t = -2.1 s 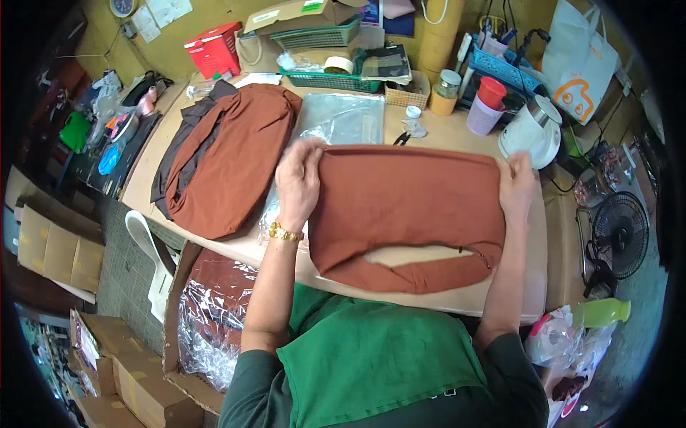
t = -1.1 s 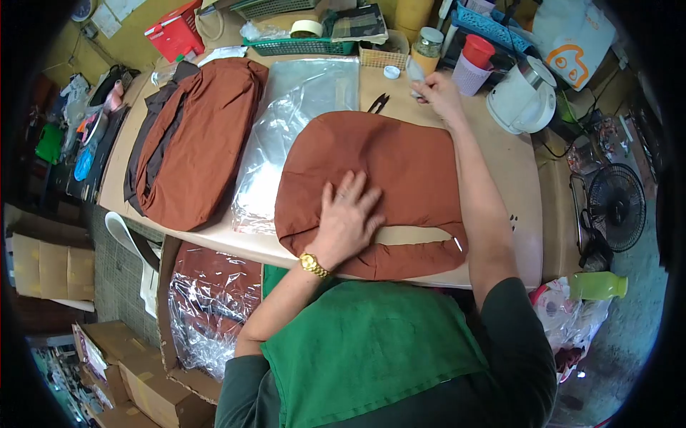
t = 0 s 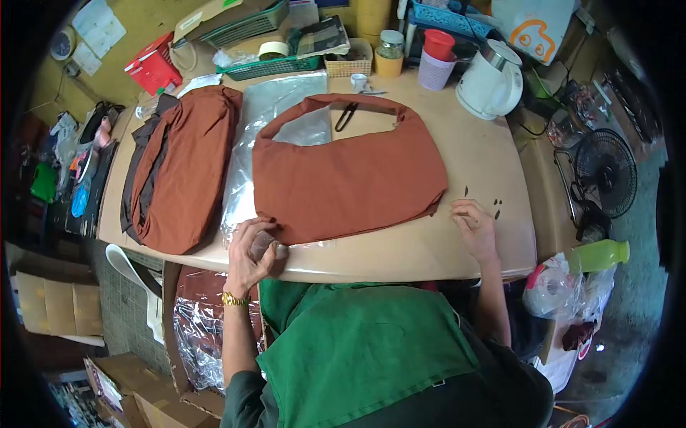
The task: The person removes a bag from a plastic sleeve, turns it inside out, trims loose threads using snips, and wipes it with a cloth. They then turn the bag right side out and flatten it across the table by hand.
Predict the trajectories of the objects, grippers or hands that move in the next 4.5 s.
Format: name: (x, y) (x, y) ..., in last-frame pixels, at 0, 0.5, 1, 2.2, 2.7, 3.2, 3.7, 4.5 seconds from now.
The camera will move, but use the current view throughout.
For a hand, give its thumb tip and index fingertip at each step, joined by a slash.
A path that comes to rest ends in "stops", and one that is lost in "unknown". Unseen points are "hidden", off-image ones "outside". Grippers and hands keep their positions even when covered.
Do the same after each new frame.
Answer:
rust-brown fabric shoulder bag: (348, 180) (351, 182) (352, 207) (350, 205) (346, 201) (355, 192) (346, 194) (360, 198)
left hand: (276, 244)/(271, 226) (284, 221)/(281, 209) (265, 204)/(271, 206) (297, 233)/(279, 213) (286, 226)/(278, 217) (273, 212)/(272, 215) (242, 205)/(246, 211) (273, 194)/(273, 198)
right hand: (455, 218)/(455, 212) (435, 197)/(435, 191) (454, 174)/(453, 174) (449, 179)/(450, 187) (451, 180)/(454, 182) (454, 213)/(462, 221) (450, 219)/(458, 222) (441, 183)/(440, 184)

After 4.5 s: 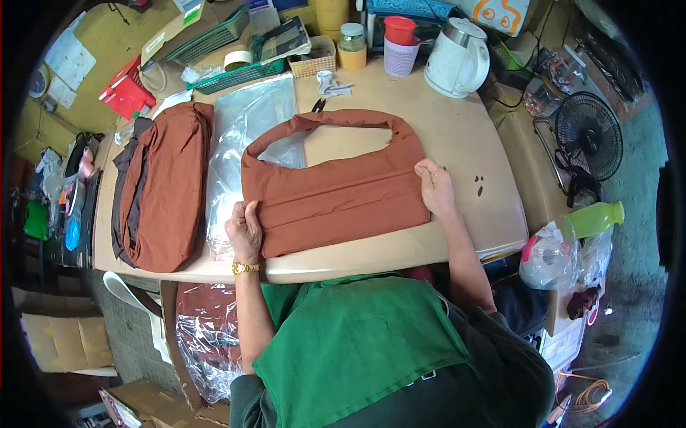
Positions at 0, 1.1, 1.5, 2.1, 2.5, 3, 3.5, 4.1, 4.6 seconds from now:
rust-brown fabric shoulder bag: (336, 193) (337, 178) (328, 189) (330, 191) (335, 192) (333, 190) (336, 206) (338, 203) (331, 202)
left hand: (250, 201)/(251, 204) (264, 229)/(257, 230) (311, 215)/(286, 170) (261, 240)/(261, 228) (270, 257)/(269, 242) (311, 219)/(290, 185) (311, 240)/(288, 208) (249, 179)/(243, 170) (243, 188)/(237, 197)
right hand: (416, 167)/(416, 168) (420, 189)/(429, 189) (384, 191)/(389, 153) (422, 203)/(420, 199) (433, 211)/(432, 207) (368, 206)/(371, 176) (380, 226)/(381, 191) (393, 136)/(395, 125) (407, 148)/(402, 135)

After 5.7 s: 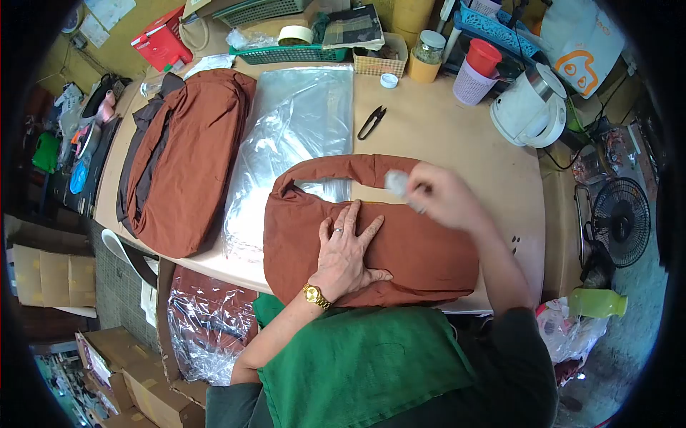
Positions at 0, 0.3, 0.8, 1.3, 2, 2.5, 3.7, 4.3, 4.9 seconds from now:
small white wiping cloth: (398, 182) (366, 204) (364, 199) (373, 198) (381, 195) (390, 185) (375, 219) (422, 147) (422, 147)
left hand: (387, 276)/(378, 216) (389, 278)/(378, 219) (389, 278)/(376, 219) (391, 278)/(379, 219) (390, 279)/(378, 217) (370, 216)/(372, 203) (365, 245)/(370, 225) (368, 212)/(363, 209) (370, 214)/(364, 211)
right hand: (411, 192)/(415, 193) (378, 209)/(376, 207) (378, 208)/(370, 204) (387, 209)/(384, 207) (397, 201)/(393, 199) (406, 189)/(401, 181) (388, 213)/(386, 213) (378, 209)/(379, 205) (381, 199)/(382, 200)

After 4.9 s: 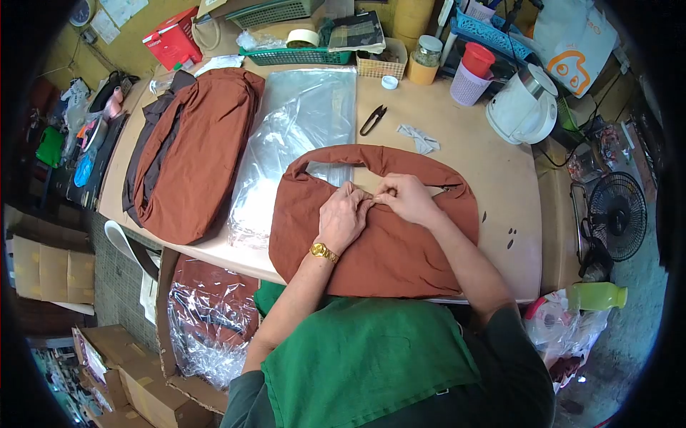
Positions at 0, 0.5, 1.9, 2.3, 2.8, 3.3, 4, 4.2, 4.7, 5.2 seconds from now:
black thread snips: (373, 120) (368, 125) (389, 200) (402, 189) (394, 208) (388, 210) (386, 195) (419, 186) (377, 203) (375, 197)
right hand: (382, 189)/(383, 189) (365, 120)/(371, 106) (386, 206)/(390, 196) (389, 186)/(390, 186) (395, 217)/(399, 201) (387, 215)/(396, 203) (384, 197)/(388, 196) (403, 181)/(404, 185) (386, 204)/(386, 201) (380, 200)/(384, 197)

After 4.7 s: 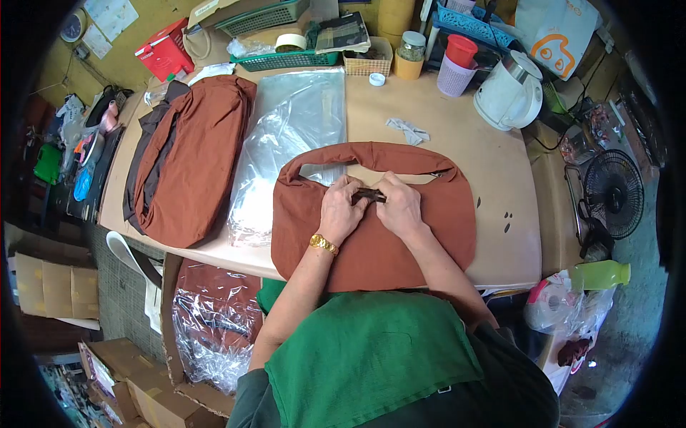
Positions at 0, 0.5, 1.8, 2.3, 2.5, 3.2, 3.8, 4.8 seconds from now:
small white wiping cloth: (408, 131) (408, 131) (408, 131) (408, 131) (408, 131) (408, 131) (408, 131) (356, 196)
black thread snips: (371, 195) (369, 189) (386, 194) (390, 188) (398, 194) (386, 191) (395, 124) (382, 123)
left hand: (366, 197)/(362, 189) (367, 198)/(362, 193) (371, 186)/(365, 187) (362, 181)/(359, 183) (363, 190)/(360, 183) (355, 221)/(356, 200) (358, 232)/(357, 206) (358, 231)/(362, 211)
right hand: (380, 195)/(380, 192) (374, 192)/(377, 188) (387, 200)/(397, 186) (389, 191)/(397, 178) (396, 197)/(400, 193) (383, 197)/(389, 191) (385, 131)/(394, 124) (377, 201)/(376, 204)

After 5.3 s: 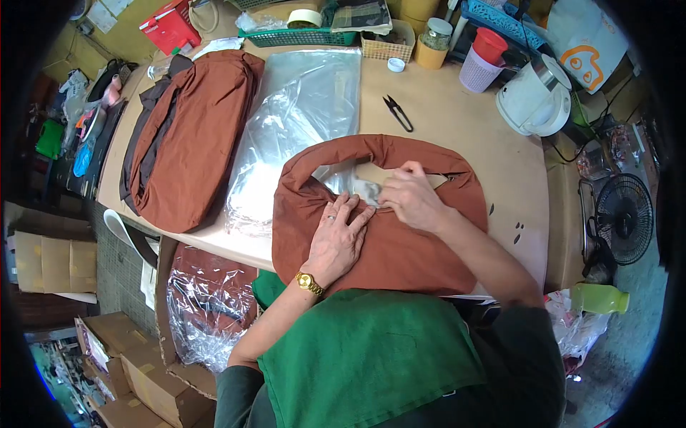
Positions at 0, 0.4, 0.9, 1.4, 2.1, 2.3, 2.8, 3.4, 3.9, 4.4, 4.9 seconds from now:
rust-brown fabric shoulder bag: (379, 233) (380, 230) (379, 230) (380, 233) (379, 235) (383, 236) (397, 238) (396, 241) stops
small white wiping cloth: (368, 192) (377, 194) (394, 194) (364, 195) (371, 193) (376, 194) (368, 149) (361, 150) (379, 173) (374, 184) (349, 193)
left hand: (362, 229)/(371, 208) (363, 229)/(369, 209) (362, 229)/(371, 207) (362, 229)/(371, 208) (362, 231)/(370, 210) (369, 236)/(369, 196) (384, 259)/(398, 230) (384, 263)/(397, 233) (347, 229)/(356, 212) (349, 204)/(346, 200) (348, 211)/(345, 206)
right hand: (385, 200)/(384, 201) (400, 201)/(398, 206) (410, 196)/(407, 200) (389, 204)/(383, 205) (386, 208)/(377, 201) (387, 212)/(379, 203) (377, 148)/(378, 144) (364, 165)/(361, 161) (381, 190)/(377, 186) (377, 191)/(377, 191) (361, 192)/(365, 192)

